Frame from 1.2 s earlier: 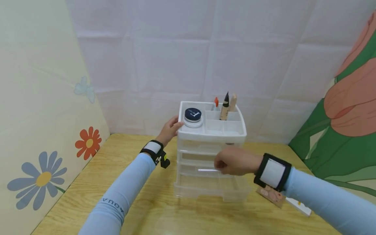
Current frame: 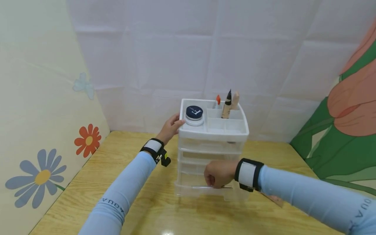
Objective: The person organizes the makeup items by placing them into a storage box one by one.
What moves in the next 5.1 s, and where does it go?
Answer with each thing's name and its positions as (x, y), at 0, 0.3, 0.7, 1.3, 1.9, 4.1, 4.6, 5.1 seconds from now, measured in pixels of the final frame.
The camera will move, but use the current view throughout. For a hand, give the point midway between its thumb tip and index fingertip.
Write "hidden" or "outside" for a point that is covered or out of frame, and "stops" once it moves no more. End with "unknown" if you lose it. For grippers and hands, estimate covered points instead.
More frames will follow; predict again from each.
pink lip gloss tube: hidden hidden hidden hidden (276, 174) (273, 171) (278, 169) (285, 163)
right hand: (222, 187) (222, 187) (222, 187) (231, 175) (268, 159) (283, 172) (287, 170) (293, 162)

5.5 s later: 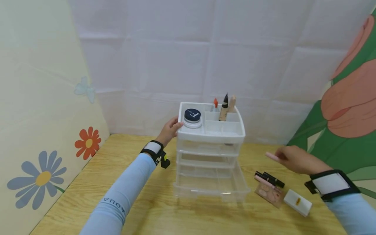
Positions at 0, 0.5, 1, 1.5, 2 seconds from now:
pink lip gloss tube: (278, 160) (260, 158) (234, 163) (216, 172) (211, 179)
right hand: (282, 160) (263, 159) (235, 166) (217, 173) (214, 181)

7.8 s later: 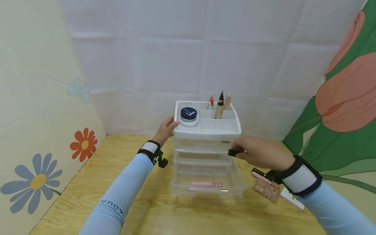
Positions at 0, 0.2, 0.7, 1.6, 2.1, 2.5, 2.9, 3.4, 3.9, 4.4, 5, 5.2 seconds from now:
black lipstick with gold band: (240, 155) (230, 157) (208, 168) (205, 179) stops
right hand: (242, 157) (231, 159) (210, 169) (208, 181) (207, 180) (207, 179) (213, 169) (238, 156) (262, 157) (265, 164) (267, 169) (267, 169)

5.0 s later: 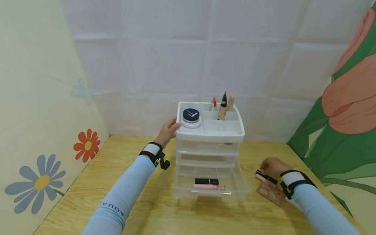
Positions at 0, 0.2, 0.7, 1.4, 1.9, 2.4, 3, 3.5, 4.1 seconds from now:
black lipstick with gold band: (267, 177) (267, 177) (266, 177) (271, 174) (277, 164) (264, 155) (233, 161) (215, 168) (208, 172)
right hand: (271, 171) (271, 172) (270, 174) (274, 171) (279, 161) (266, 156) (234, 164) (217, 169) (209, 174)

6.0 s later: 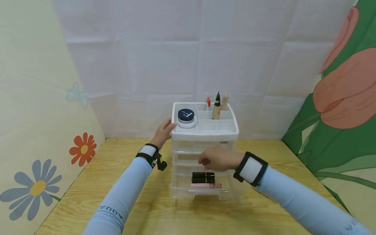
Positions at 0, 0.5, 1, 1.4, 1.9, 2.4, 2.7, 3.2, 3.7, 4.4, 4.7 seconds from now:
pink lip gloss tube: (264, 180) (264, 180) (264, 180) (264, 180) (264, 180) (264, 180) (264, 180) (264, 179) (264, 179) (263, 163) (256, 157)
right hand: (210, 168) (231, 160) (249, 159) (258, 163) (263, 169) (266, 173) (266, 174) (267, 176) (265, 176) (261, 160) (253, 155)

